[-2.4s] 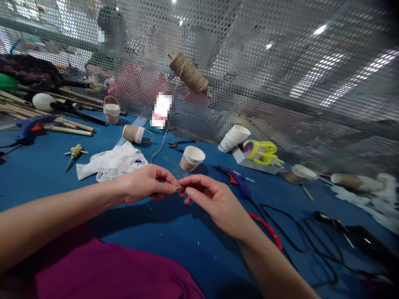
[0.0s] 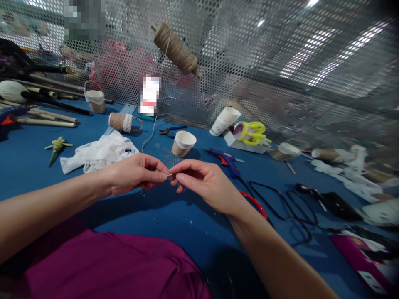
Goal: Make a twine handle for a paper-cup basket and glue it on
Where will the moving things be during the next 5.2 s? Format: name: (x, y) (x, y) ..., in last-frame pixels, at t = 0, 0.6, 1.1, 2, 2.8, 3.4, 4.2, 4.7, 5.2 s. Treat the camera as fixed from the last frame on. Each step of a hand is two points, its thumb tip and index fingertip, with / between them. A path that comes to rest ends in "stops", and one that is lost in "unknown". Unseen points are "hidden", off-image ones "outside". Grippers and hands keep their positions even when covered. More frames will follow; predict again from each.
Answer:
left hand: (171, 178)/(167, 178) (170, 177)/(166, 174) (171, 177)/(166, 177) (171, 175)/(166, 173) (174, 181)/(167, 178) (173, 177)/(166, 184) (175, 179)/(165, 188) (173, 179)/(165, 190) (174, 178)/(169, 184)
right hand: (175, 175)/(169, 174) (177, 176)/(171, 176) (177, 176)/(170, 175) (172, 180)/(169, 179) (176, 171)/(178, 178) (175, 172)/(178, 183) (177, 165)/(184, 187) (174, 171)/(179, 176) (184, 156)/(178, 174)

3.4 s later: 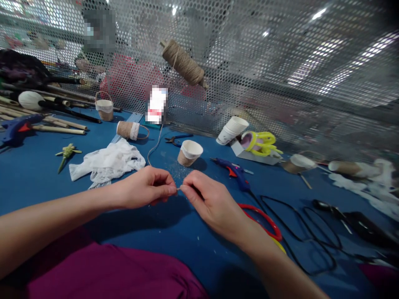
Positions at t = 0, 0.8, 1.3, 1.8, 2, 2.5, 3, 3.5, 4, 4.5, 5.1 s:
short piece of jute twine: (178, 189) (180, 189) (179, 189) (181, 188) (180, 188) (180, 187) (180, 185) (175, 179) (173, 173) (175, 173) (176, 171)
blue hot glue gun: (236, 172) (236, 172) (236, 172) (236, 172) (236, 172) (236, 172) (236, 172) (236, 172) (233, 168) (248, 156) (233, 199)
left hand: (179, 190)/(171, 196) (181, 192)/(171, 201) (179, 192)/(171, 202) (180, 191)/(174, 197) (180, 191)/(174, 197) (180, 192)/(174, 197) (180, 188)/(177, 193) (175, 181)/(172, 187) (172, 175)/(172, 182) (174, 175)/(170, 181) (175, 174)/(173, 177)
right hand: (181, 185)/(185, 196) (183, 178)/(190, 200) (180, 183)/(185, 189) (191, 169)/(184, 187) (180, 179)/(185, 193) (186, 174)/(184, 186) (191, 169)/(188, 179) (196, 163)/(201, 183) (223, 167)/(230, 177) (242, 169)/(246, 167) (208, 201)/(209, 209)

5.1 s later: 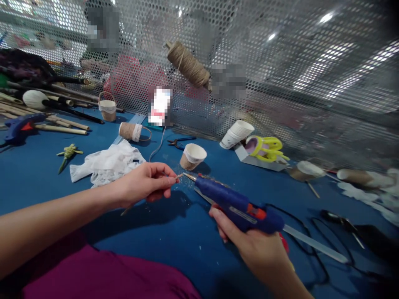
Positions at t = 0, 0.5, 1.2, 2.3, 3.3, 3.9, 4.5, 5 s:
right hand: (211, 209)/(211, 217) (224, 217)/(209, 213) (233, 217)/(208, 213) (227, 215)/(206, 211) (226, 216)/(208, 211) (227, 218)/(207, 212) (231, 221)/(206, 215) (222, 225)/(206, 216)

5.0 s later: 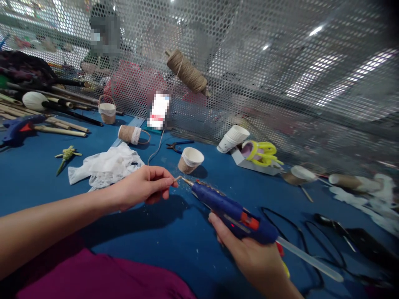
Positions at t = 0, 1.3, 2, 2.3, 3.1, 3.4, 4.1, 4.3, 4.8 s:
short piece of jute twine: (176, 179) (180, 183) (179, 189) (179, 190) (179, 191) (179, 191) (179, 192) (179, 193) (179, 195)
blue hot glue gun: (232, 213) (237, 188) stops
left hand: (173, 179)/(175, 187) (178, 183)/(175, 192) (177, 190)/(174, 197) (178, 190)/(175, 198) (177, 191)/(173, 198) (177, 191)/(173, 199) (178, 192)/(174, 200) (179, 192)/(175, 201) (178, 193)/(177, 207)
right hand: (218, 228)/(203, 218) (212, 174)/(204, 175) (192, 185)/(194, 189) (199, 178)/(200, 199) (197, 181)/(185, 190) (196, 182)/(182, 188) (196, 185)/(181, 190) (195, 185)/(182, 193) (196, 187)/(185, 197)

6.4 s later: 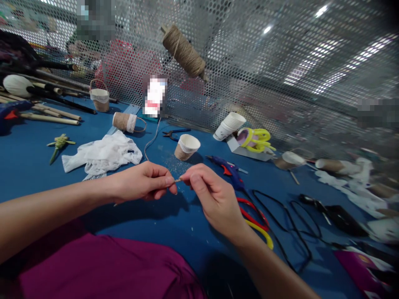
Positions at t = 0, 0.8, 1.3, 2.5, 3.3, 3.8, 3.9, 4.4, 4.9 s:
left hand: (178, 180)/(174, 194) (179, 179)/(173, 187) (179, 182)/(169, 187) (180, 180)/(175, 196) (179, 182)/(171, 191) (182, 186)/(174, 198) (181, 192)/(175, 191) (182, 188)/(170, 196) (176, 186)/(169, 189)
right hand: (191, 174)/(182, 182) (183, 187)/(180, 185) (184, 186)/(180, 183) (190, 173)/(190, 180) (181, 183)/(180, 180) (183, 184)/(182, 192) (184, 180)/(184, 189) (182, 181)/(185, 193) (182, 178)/(183, 185)

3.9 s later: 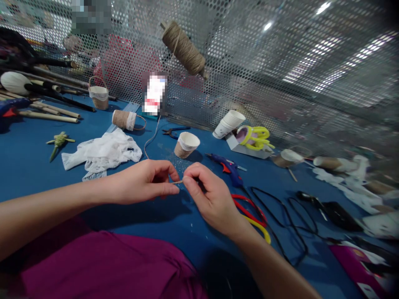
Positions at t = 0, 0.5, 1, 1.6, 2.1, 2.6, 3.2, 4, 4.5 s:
short piece of jute twine: (176, 183) (178, 183) (176, 179) (178, 182) (181, 185) (181, 185) (177, 184) (179, 184) (166, 160)
left hand: (181, 189)/(175, 188) (182, 185)/(170, 192) (176, 183)/(169, 186) (180, 180)/(175, 193) (180, 182)/(176, 194) (181, 182)/(178, 195) (183, 183)/(173, 188) (182, 182)/(176, 193) (178, 171)/(164, 174)
right hand: (184, 177)/(184, 186) (182, 178)/(185, 190) (182, 175)/(183, 182) (182, 174)/(182, 180) (193, 164)/(189, 187) (186, 169)/(182, 183) (177, 178)/(187, 190) (180, 176)/(185, 185) (199, 155)/(193, 174)

